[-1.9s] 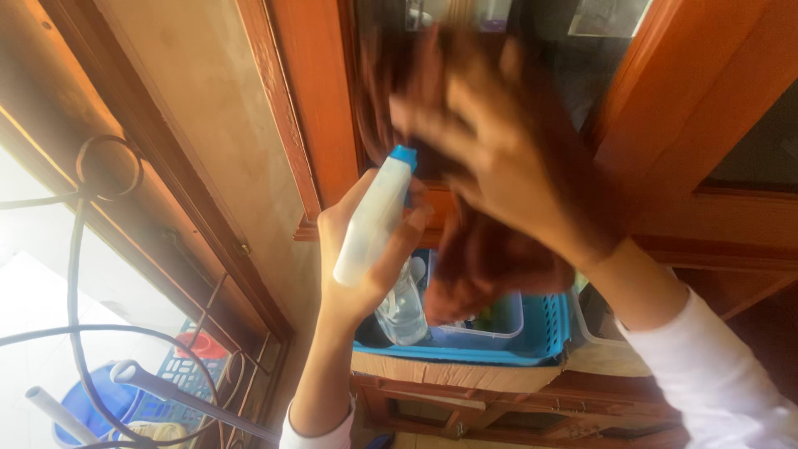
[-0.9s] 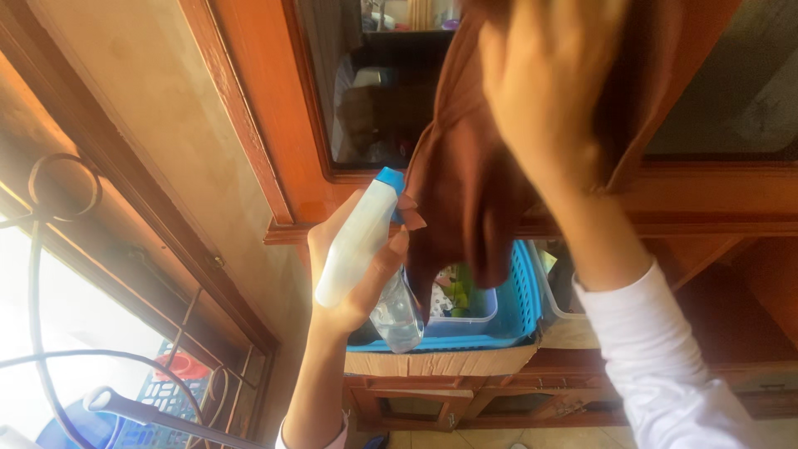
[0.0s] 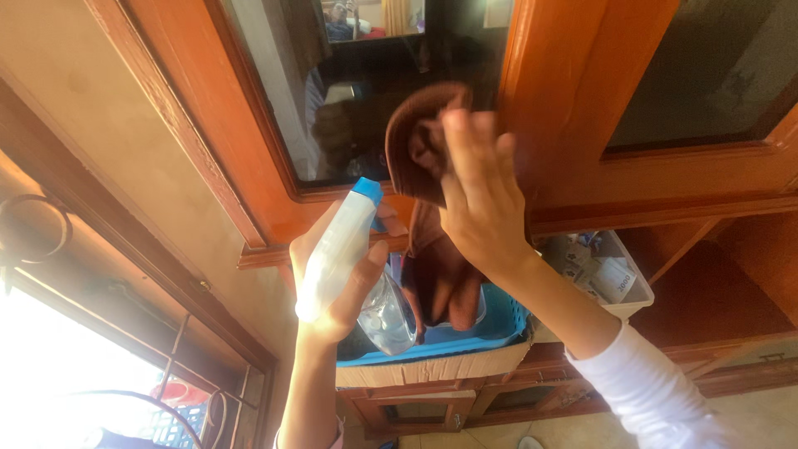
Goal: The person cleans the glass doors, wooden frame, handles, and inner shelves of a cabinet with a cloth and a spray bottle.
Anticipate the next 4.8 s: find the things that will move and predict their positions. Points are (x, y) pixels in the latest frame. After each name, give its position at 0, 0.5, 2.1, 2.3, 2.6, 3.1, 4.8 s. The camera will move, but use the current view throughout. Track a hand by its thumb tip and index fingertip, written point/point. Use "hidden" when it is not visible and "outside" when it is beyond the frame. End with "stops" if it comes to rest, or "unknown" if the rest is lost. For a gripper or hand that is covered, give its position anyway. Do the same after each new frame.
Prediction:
clear spray bottle with white and blue head: (359, 272) (360, 274) (262, 295) (242, 293) (220, 275) (248, 290) (372, 262)
brown cloth: (443, 206) (422, 176) (394, 213) (366, 123) (347, 212) (338, 213) (493, 167)
left hand: (380, 253)/(380, 208) (383, 253)/(376, 203) (272, 264)/(274, 213) (253, 261)/(252, 211) (236, 238)/(228, 188) (267, 258)/(261, 205) (391, 238)/(396, 193)
right hand: (452, 165)/(455, 141) (419, 127)/(414, 109) (336, 131)/(292, 134) (325, 14)/(291, 8) (291, 151)/(262, 152) (269, 174)/(257, 158) (472, 57)/(446, 33)

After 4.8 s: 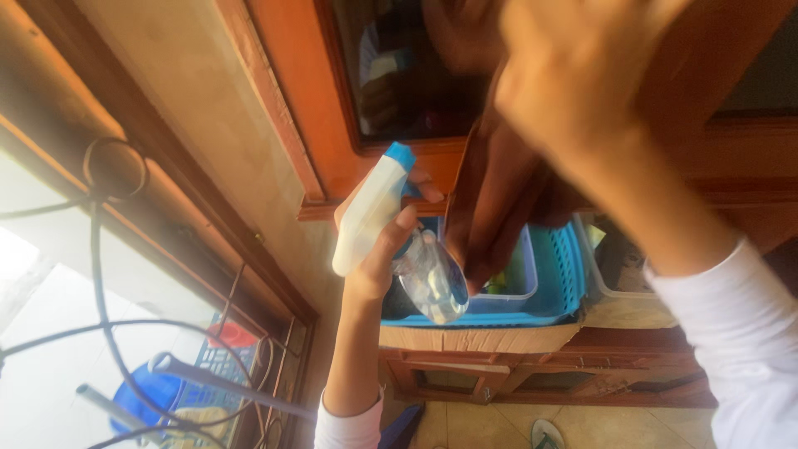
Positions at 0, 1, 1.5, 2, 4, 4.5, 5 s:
clear spray bottle with white and blue head: (397, 237) (420, 232) (471, 230) (501, 257) (512, 252) (499, 249) (522, 237)
brown cloth: (511, 137) (631, 159) (597, 219) (611, 159) (572, 206) (587, 182) (639, 170)
left hand: (414, 213)/(416, 169) (438, 211)/(439, 171) (496, 214)/(499, 171) (506, 244)/(512, 196) (526, 229)/(511, 185) (517, 229)/(506, 186) (532, 225)/(525, 181)
right hand: (486, 24)/(458, 1) (699, 93)/(684, 87) (527, 204)/(523, 154) (652, 83)/(647, 57) (515, 169)/(487, 159) (563, 128)/(532, 99) (627, 64)/(600, 22)

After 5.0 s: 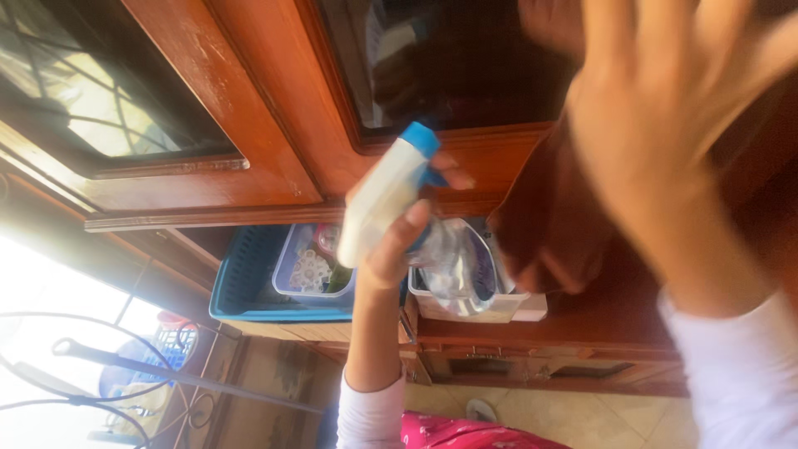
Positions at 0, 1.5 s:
clear spray bottle with white and blue head: (414, 224) (415, 257)
brown cloth: (567, 162) (543, 215)
left hand: (419, 215)/(434, 157) (451, 236)/(465, 187)
right hand: (581, 23)/outside (584, 179)/(551, 120)

